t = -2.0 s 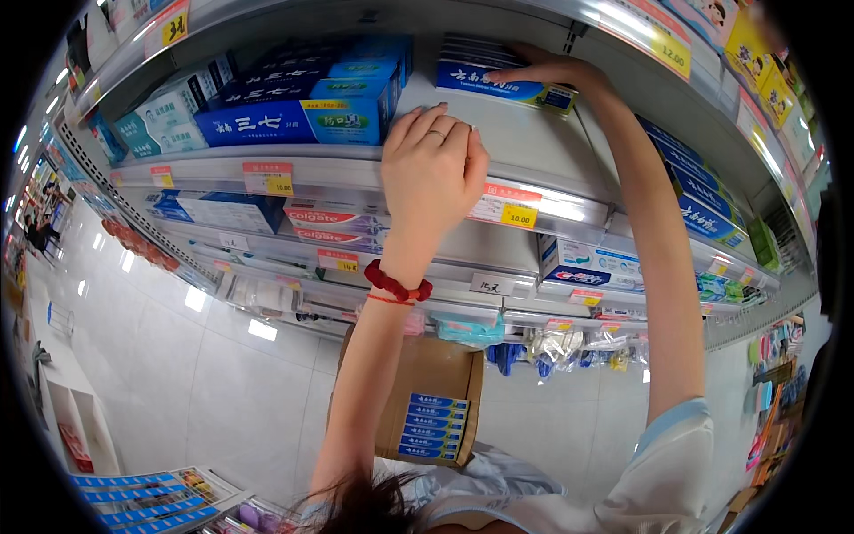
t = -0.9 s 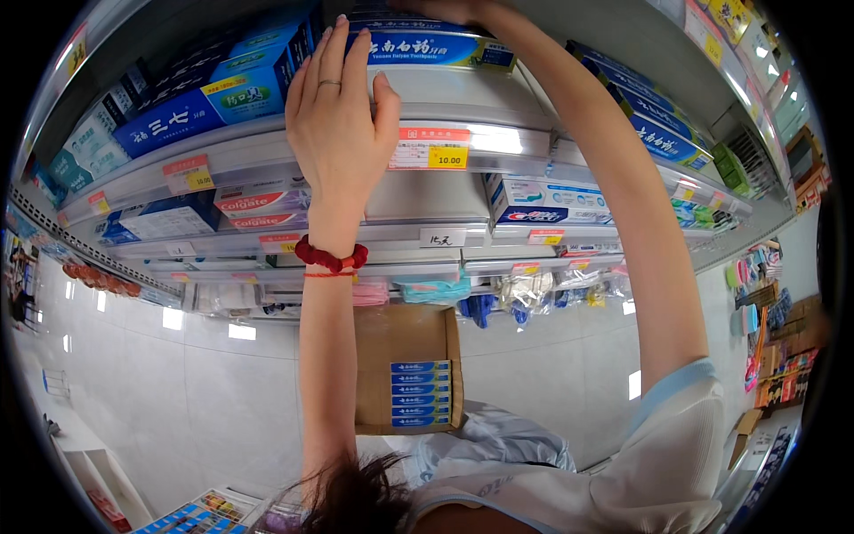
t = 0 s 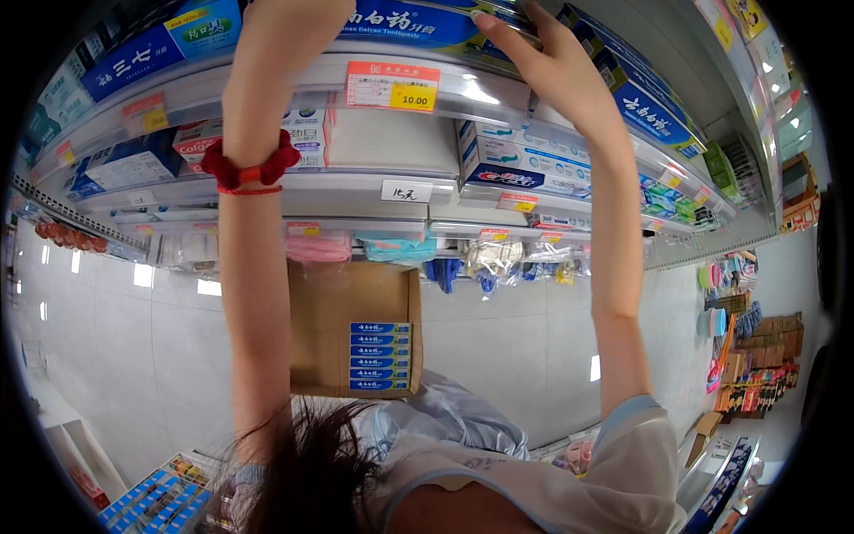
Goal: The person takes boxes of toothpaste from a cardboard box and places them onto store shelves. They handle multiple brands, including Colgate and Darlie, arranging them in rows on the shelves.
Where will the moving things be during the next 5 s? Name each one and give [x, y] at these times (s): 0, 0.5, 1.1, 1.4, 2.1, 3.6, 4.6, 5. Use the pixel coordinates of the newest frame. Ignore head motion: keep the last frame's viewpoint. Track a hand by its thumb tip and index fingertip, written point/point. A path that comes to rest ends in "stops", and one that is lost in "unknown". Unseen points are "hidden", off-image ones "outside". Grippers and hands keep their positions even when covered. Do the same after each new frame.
pair of blue Yunnan Baiyao toothpaste boxes: [424, 27] outside [321, 221] [332, 280] [363, 302] [379, 311] stops
pair of blue Yunnan Baiyao toothpaste boxes: hidden hidden [426, 2] hidden hidden hidden outside outside
left hand: outside outside [218, 245]/[174, 206] [264, 294]/[236, 272] [337, 300]/[327, 295] [363, 346]/[349, 332] outside outside
right hand: [476, 27]/[508, 14] [466, 25]/outside [413, 255]/[507, 141] [386, 309]/[426, 230] [381, 316]/[400, 287] [406, 350]/[402, 326] [415, 5]/outside [438, 18]/outside

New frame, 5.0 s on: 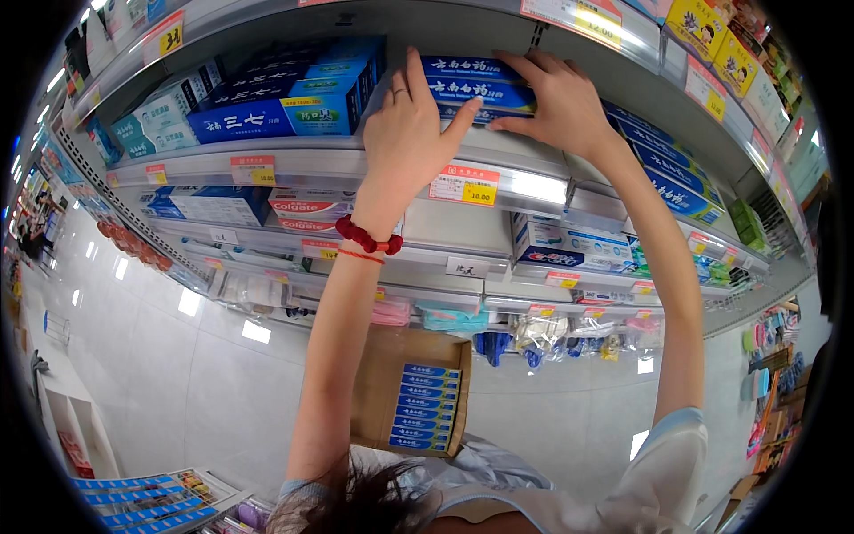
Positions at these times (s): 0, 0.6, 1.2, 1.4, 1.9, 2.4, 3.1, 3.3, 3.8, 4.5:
pair of blue Yunnan Baiyao toothpaste boxes: [480, 85] [451, 350] [405, 401] [407, 410] [424, 351] [430, 354] stops
left hand: [472, 108]/[415, 51] [408, 342]/[405, 319] [383, 390]/[382, 391] [386, 401]/[386, 405] [440, 419]/[422, 390] [439, 414]/[424, 384] [421, 376]/[404, 354] [414, 400]/[399, 380] [403, 441]/[395, 434] [423, 379]/[432, 368]
right hand: [500, 125]/[507, 59] [488, 366]/[491, 308] [426, 421]/[424, 387] [423, 427]/[420, 399] [439, 369]/[442, 344] [447, 369]/[443, 345] [468, 401]/[481, 392] [463, 423]/[466, 421] [460, 420]/[462, 420] [589, 333]/[588, 327]

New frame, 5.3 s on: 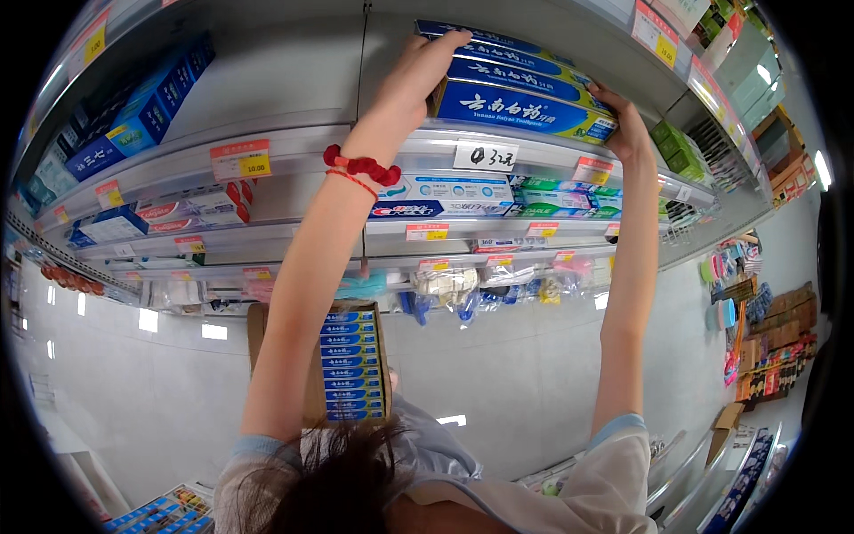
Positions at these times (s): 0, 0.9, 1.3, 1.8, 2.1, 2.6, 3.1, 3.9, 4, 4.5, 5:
large blue Yunnan Baiyao toothpaste box: [523, 108] [510, 101] [502, 111] [495, 107] [497, 82] [397, 147] [358, 254] [320, 272] [311, 284] [283, 393] [255, 452]
large blue Yunnan Baiyao toothpaste box: [518, 69] [510, 61] [503, 73] [497, 70] [496, 72] [494, 76] [492, 79] [523, 94] [535, 114] [385, 322] [306, 383]
large blue Yunnan Baiyao toothpaste box: [496, 44] [503, 39] [495, 49] [480, 54] [480, 54] [480, 54] [480, 54] [480, 54] [480, 54] [480, 54] hidden
left hand: [472, 31]/[464, 41] [440, 26]/[440, 35] [443, 58]/[428, 52] [437, 104]/[406, 80] [416, 78]/[388, 30] [243, 181]/[217, 139] [207, 267]/[213, 243] [184, 290]/[198, 275] [184, 299]/[197, 281] [217, 375]/[218, 354] [205, 431]/[209, 420]
right hand: [595, 85]/[582, 77] [591, 69]/[584, 65] [584, 88]/[577, 82] [596, 117]/[591, 111] [627, 110]/[612, 93] [589, 79]/[578, 57] [553, 103]/[558, 60] [598, 117]/[612, 79] [615, 146]/[632, 109] [438, 343]/[451, 312] [331, 395]/[338, 377]

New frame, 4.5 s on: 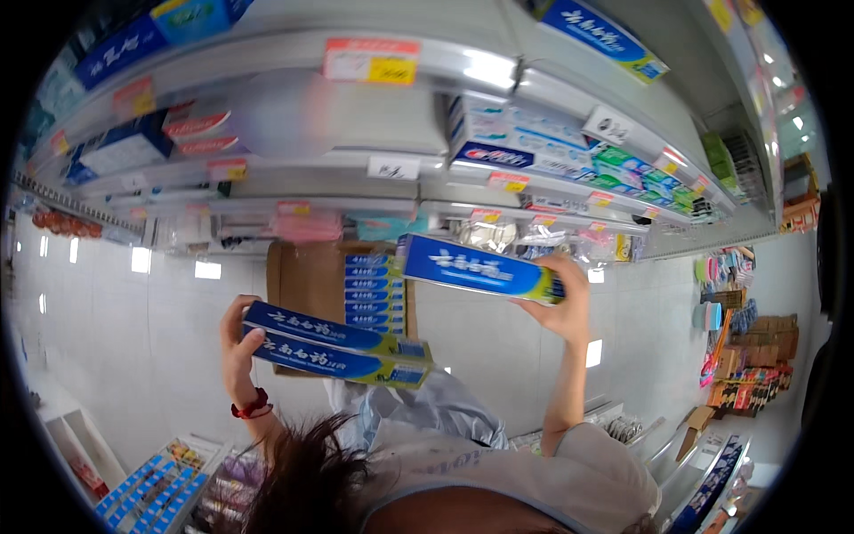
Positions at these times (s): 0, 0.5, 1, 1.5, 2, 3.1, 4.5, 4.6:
large blue Yunnan Baiyao toothpaste box: [336, 346] [279, 411] [262, 373] [268, 396] [283, 381] [316, 350] stops
large blue Yunnan Baiyao toothpaste box: [478, 270] [334, 331] [313, 353] [315, 359] stops
left hand: [261, 329]/[257, 301] [226, 391]/[228, 376] [208, 354]/[214, 345] [220, 374]/[225, 366] [245, 368]/[245, 356] [256, 399]/[262, 396] [357, 360]/[359, 362] [359, 362]/[361, 364]
right hand: [520, 295]/[540, 266] [360, 344]/[370, 324] [340, 361]/[336, 348] [347, 364]/[335, 350] [332, 351]/[333, 365] [339, 354]/[341, 345] [640, 54]/[634, 23] [635, 56]/[627, 25]

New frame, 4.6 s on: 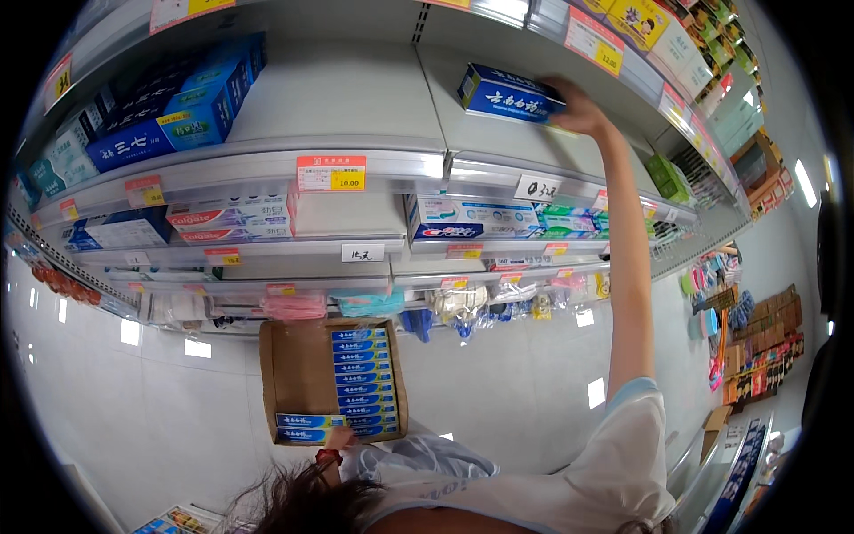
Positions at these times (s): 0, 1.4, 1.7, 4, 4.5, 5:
large blue Yunnan Baiyao toothpaste box: [514, 96] [320, 405] [309, 410] [297, 413] stops
left hand: [352, 431]/[355, 433] [297, 471]/[301, 470] [287, 489]/[292, 488] [292, 440]/[295, 442] [292, 440]/[295, 445] [281, 405]/[284, 401]
right hand: [550, 109]/[539, 81] [336, 414]/[332, 395] [324, 415]/[316, 398] unknown

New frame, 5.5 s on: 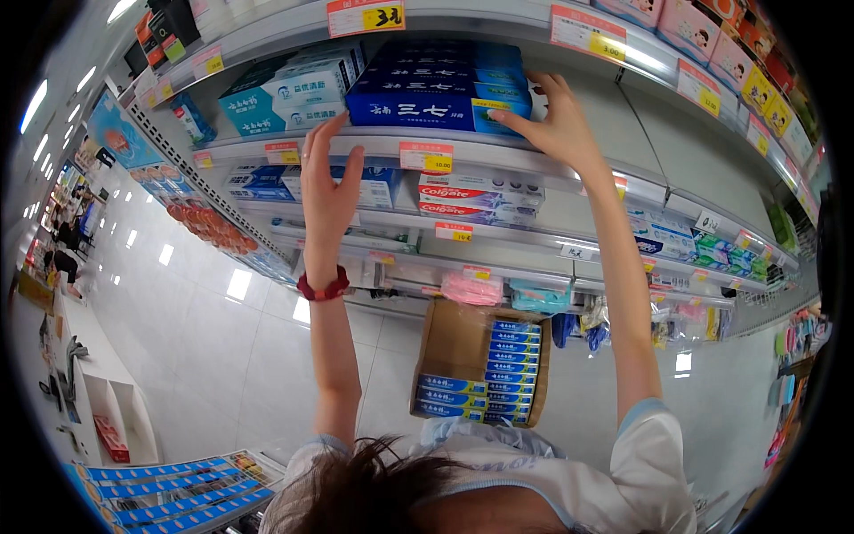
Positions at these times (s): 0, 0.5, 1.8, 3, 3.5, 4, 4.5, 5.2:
pair of dark blue Sanqi toothpaste boxes: [438, 105] [441, 108] [550, 245] [487, 390] [477, 389] [462, 370] stops
left hand: [358, 149]/[346, 120] [369, 139]/[351, 113] [416, 225]/[463, 203] [430, 366]/[450, 358] [427, 365]/[441, 364] [425, 349]/[427, 355] [427, 346]/[431, 353] [416, 353]/[424, 358]
right hand: [499, 117]/[529, 84] [495, 128]/[524, 80] [608, 311]/[660, 236] [540, 379]/[537, 373] [519, 380]/[520, 378] [494, 358]/[497, 359] [487, 355]/[490, 353] [480, 364]/[488, 358]

